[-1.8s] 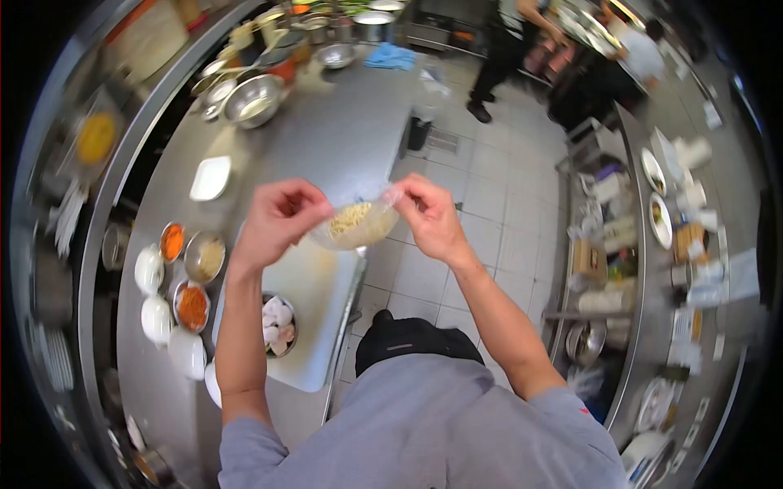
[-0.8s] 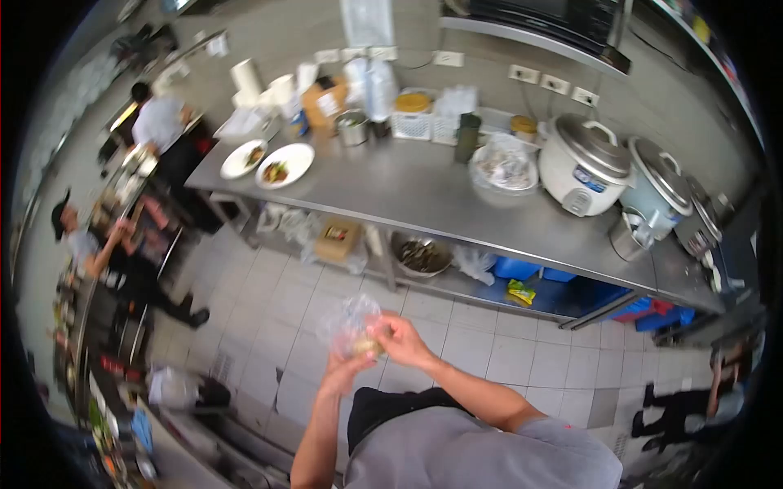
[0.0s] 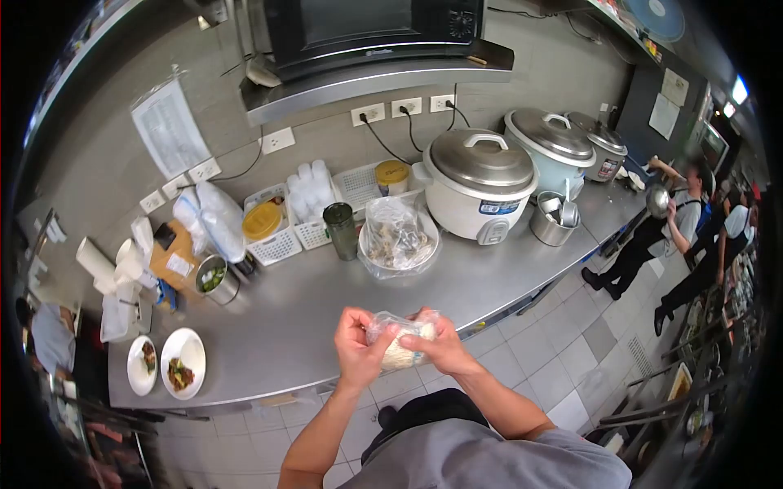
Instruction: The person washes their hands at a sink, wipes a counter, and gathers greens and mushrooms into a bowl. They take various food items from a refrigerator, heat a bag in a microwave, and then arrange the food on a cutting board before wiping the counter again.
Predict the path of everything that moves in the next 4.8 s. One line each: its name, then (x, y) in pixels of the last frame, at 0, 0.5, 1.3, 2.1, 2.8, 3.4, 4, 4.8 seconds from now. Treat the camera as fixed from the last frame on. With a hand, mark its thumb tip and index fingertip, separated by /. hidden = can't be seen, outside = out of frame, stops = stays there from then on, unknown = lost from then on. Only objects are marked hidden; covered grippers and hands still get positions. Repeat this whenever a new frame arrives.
clear plastic bag of noodles: (401, 344) (496, 258) (497, 195) (361, 26) hidden hidden hidden hidden
black microwave door: (355, 27) (355, 27) (352, 27) (340, 49) (340, 29) (340, 29) hidden hidden
black microwave timer knob: (461, 24) (461, 24) (461, 24) (453, 27) (446, 30) (443, 33) hidden hidden
left hand: (396, 327)/(374, 319) (470, 95)/(465, 79) (446, 76)/(444, 31) (414, 116)/(382, 65) (402, 62)/(393, 66) (375, 323)/(375, 327) (447, 425)/(445, 426) outside
right hand: (402, 341)/(409, 324) (510, 255)/(505, 253) (517, 196)/(510, 189) (414, 27)/(413, 25) (443, 28)/(446, 41) (441, 27)/(433, 41) (436, 26)/(432, 35) outside

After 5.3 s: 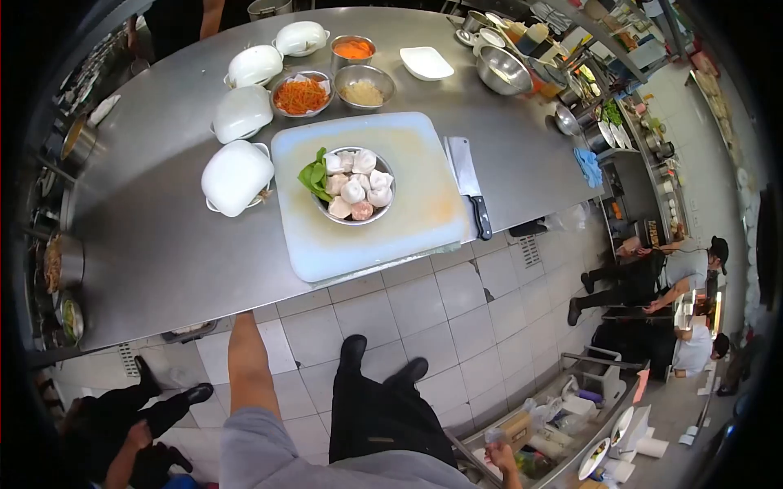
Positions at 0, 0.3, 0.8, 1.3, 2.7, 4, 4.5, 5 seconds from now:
round white dish: hidden hidden hidden (358, 356) outside hidden hidden hidden
steel bowl of dumplings and greens: (352, 186) (352, 186) (352, 186) (352, 186) (352, 186) (366, 181) (374, 166) (384, 160)
white dumpling: hidden hidden hidden hidden hidden (366, 190) (365, 188) (352, 119)
white dumpling: hidden hidden hidden hidden hidden (389, 178) (392, 178) (405, 175)
left hand: (232, 275)/(232, 275) (231, 277)/(233, 275) (225, 291)/(227, 285) (342, 373)/(325, 346) (441, 424)/(447, 411) (372, 212)/(354, 184) (376, 193)/(357, 175) (363, 119)/(346, 108)
right hand: (488, 442)/(488, 445) (485, 418)/(487, 418) (484, 417)/(486, 413) (456, 448)/(458, 446) outside (393, 208)/(396, 166) (393, 201)/(391, 166) (396, 196)/(400, 164)

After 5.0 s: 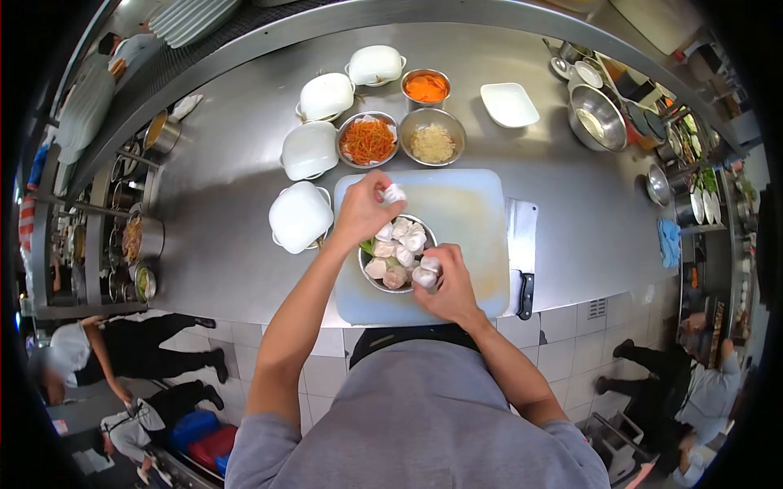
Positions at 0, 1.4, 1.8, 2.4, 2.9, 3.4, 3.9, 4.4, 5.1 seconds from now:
green bok choy: (368, 246) hidden hidden hidden (382, 219) (420, 226) (420, 226) (409, 214) (382, 230)
white dumpling: hidden (381, 243) (389, 218) (432, 198) stops
white dumpling: (431, 264) (462, 226) stops
white dumpling: (423, 278) (453, 242) stops
white dumpling: hidden hidden hidden (484, 216) (473, 192) stops
pale wrapped dumpling: hidden hidden hidden (422, 240) (412, 239) (464, 222) (430, 260) hidden hidden
left hand: (401, 199)/(387, 184) (370, 249)/(386, 229) (399, 229)/(397, 208) (418, 208)/(413, 192) (378, 257)/(393, 236) (390, 258)/(390, 239) (392, 277)/(397, 226) (388, 275)/(387, 233) (365, 232)/(364, 220)
right hand: (420, 279)/(429, 251) (413, 268)/(404, 257) (414, 270)/(401, 260) (481, 222)/(480, 205) (429, 246)/(408, 220) (463, 243)/(456, 205) (433, 276)/(432, 236) (407, 253)/(402, 230) (399, 247)/(405, 221)

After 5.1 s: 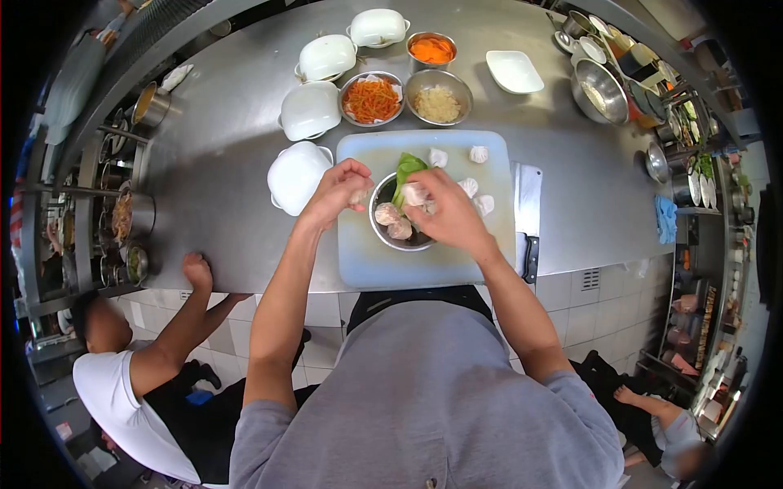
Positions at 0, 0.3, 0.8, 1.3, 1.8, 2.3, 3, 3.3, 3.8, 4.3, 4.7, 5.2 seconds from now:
steel bowl of dumplings and greens: (406, 211) (406, 211) (406, 211) (406, 211) (406, 211) (406, 211) (406, 211) (423, 204) (425, 207) (527, 86) (506, 33) (504, 32)
green bok choy: (407, 172) (407, 172) (407, 172) (407, 172) (407, 172) (407, 172) (407, 172) (407, 172) (407, 172) (562, 81) (538, 51) (519, 30)
pink meat dumpling: (365, 189) (376, 193) (387, 174) stops
pink meat dumpling: (356, 197) (359, 195) (368, 193) (376, 190) stops
pink meat dumpling: (387, 214) (387, 214) (381, 214) (381, 220) (385, 220) (378, 239) (367, 224) stops
pink meat dumpling: (400, 229) (400, 229) (392, 229) (392, 231) (395, 228) (385, 252) (382, 238) stops
left hand: (375, 188)/(372, 177) (383, 198)/(380, 181) (370, 185)/(363, 179) (372, 206)/(371, 199) (338, 204)/(337, 202) (339, 223)/(337, 221) (379, 177)/(377, 174) (412, 163)/(409, 159) (360, 201)/(355, 208) (355, 336)/(346, 341) (382, 398)/(384, 397) (377, 373)/(378, 376)
right hand: (412, 201)/(418, 175) (387, 202)/(386, 175) (400, 229)/(377, 205) (399, 229)/(378, 208) (404, 229)/(381, 211) (387, 255)/(369, 221) (414, 256)/(419, 250) (445, 234)/(458, 224) (446, 232)/(452, 228) (536, 112)/(538, 111) (505, 33)/(509, 36) (548, 95)/(548, 91)

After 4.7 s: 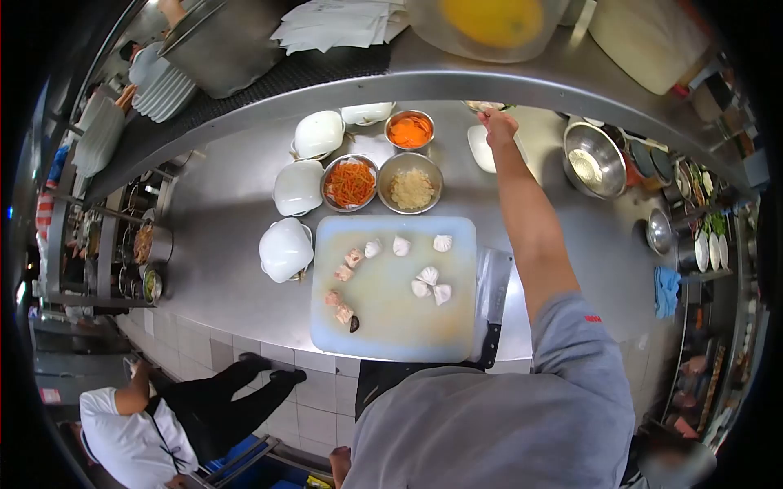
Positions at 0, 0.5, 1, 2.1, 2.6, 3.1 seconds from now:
green bok choy: (511, 126) (506, 98) (506, 98) (506, 98) (506, 98) hidden
dark mushroom piece: (355, 324) (355, 324) (355, 324) (368, 324) (456, 215) hidden
blue cloth: (667, 291) (667, 291) (667, 291) (618, 288) stops
left hand: (346, 445)/(349, 444) (339, 423)/(340, 425) (333, 368)/(331, 367) (377, 325)/(366, 325) (459, 216)/(452, 219) (514, 133)/(507, 125)
right hand: (486, 106)/(491, 108) (521, 176)/(523, 170) (492, 359)/(503, 340) (611, 302)/(615, 304) (610, 300)/(615, 302) (612, 299)/(619, 295)

